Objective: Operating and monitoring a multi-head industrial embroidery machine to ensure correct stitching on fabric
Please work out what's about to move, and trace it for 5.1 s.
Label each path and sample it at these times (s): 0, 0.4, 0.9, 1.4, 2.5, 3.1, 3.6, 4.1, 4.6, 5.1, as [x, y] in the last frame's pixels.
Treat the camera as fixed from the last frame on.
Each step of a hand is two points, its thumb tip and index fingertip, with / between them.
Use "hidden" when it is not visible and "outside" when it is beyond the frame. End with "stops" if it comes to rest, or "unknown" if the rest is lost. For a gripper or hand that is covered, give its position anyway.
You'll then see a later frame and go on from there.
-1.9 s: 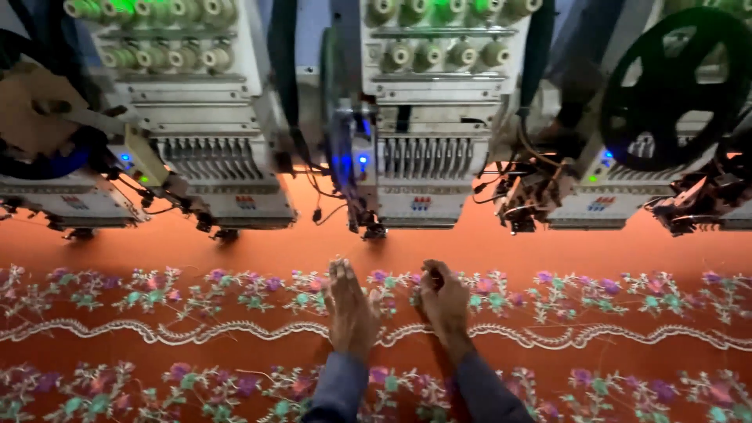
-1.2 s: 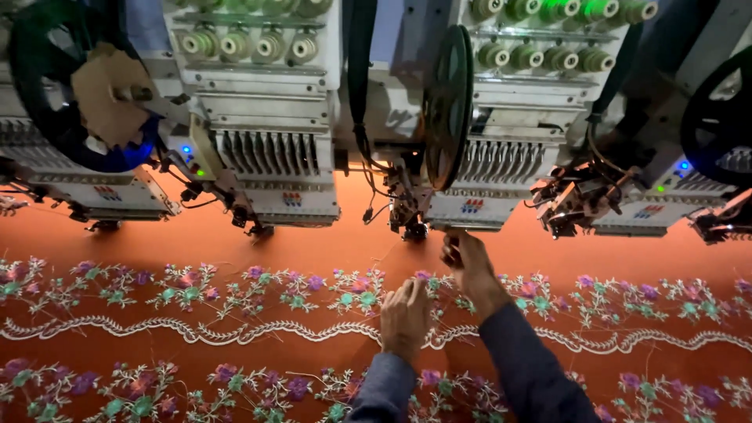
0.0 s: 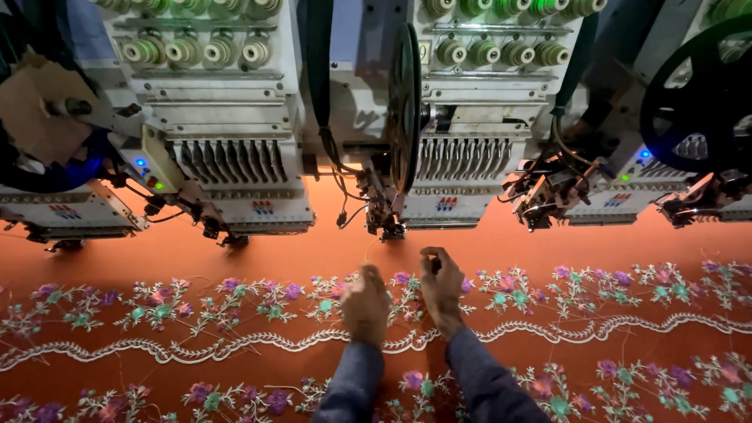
metal sequin feeder attachment: [383, 213] [383, 213] [383, 213] [383, 213] [383, 213] [383, 213] [383, 213] [388, 198] [381, 195] [377, 193]
left hand: [382, 285]/[373, 273] [374, 280]/[375, 275] [401, 295]/[401, 298] [401, 297]/[400, 300] [401, 286]/[402, 290] [400, 287]/[403, 290] [418, 331]/[433, 317] [393, 300]/[375, 272] [371, 231]/[376, 233] [368, 225]/[371, 228]
right hand: [424, 260]/[421, 255] [421, 260]/[417, 256] [424, 250]/[422, 250] [428, 235]/[444, 233] [430, 244]/[422, 243] [436, 222]/[426, 218] [411, 239]/[403, 238] [369, 205]/[390, 224] [356, 198]/[397, 223] [352, 201]/[385, 224]

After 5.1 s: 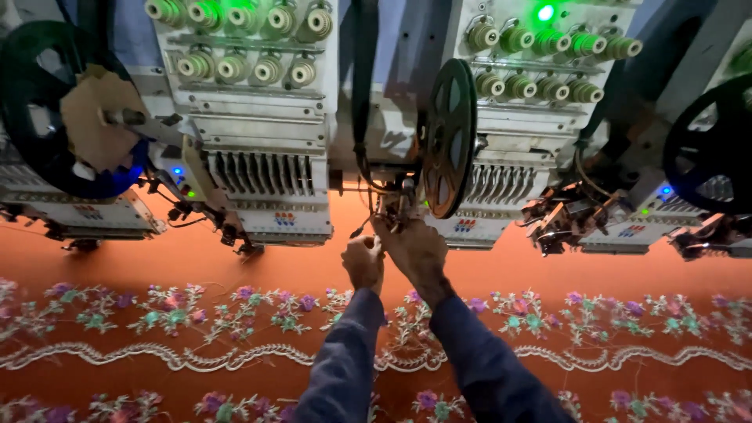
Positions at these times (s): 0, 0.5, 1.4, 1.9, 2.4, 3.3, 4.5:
left hand: [380, 241]/[382, 244] [389, 231]/[389, 232] [371, 231]/[380, 211] [303, 289]/[309, 277] [280, 282]/[270, 264] [283, 293]/[287, 286] [273, 254]/[274, 254]
right hand: [371, 220]/[401, 242] [402, 236]/[407, 242] [370, 222]/[412, 231] [378, 221]/[423, 228] [358, 299]/[365, 297] [290, 233]/[290, 235] [287, 275]/[280, 271]

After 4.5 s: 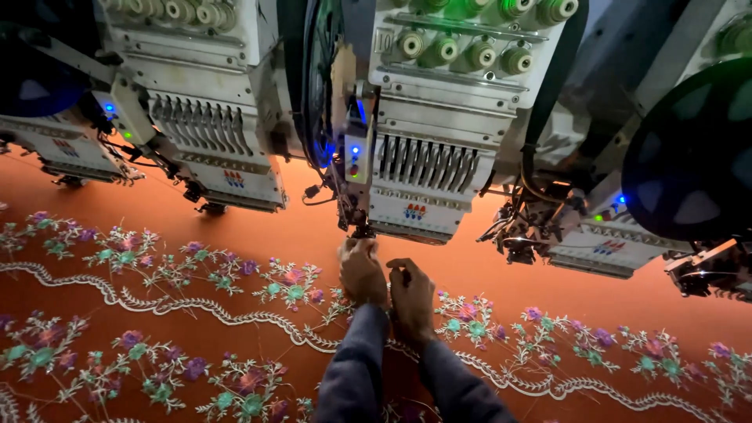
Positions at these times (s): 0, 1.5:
metal sequin feeder attachment: [353, 213] [364, 198]
left hand: [375, 246]/[376, 247] [367, 273]/[367, 259]
right hand: [394, 271]/[388, 266] [336, 207]/[359, 222]

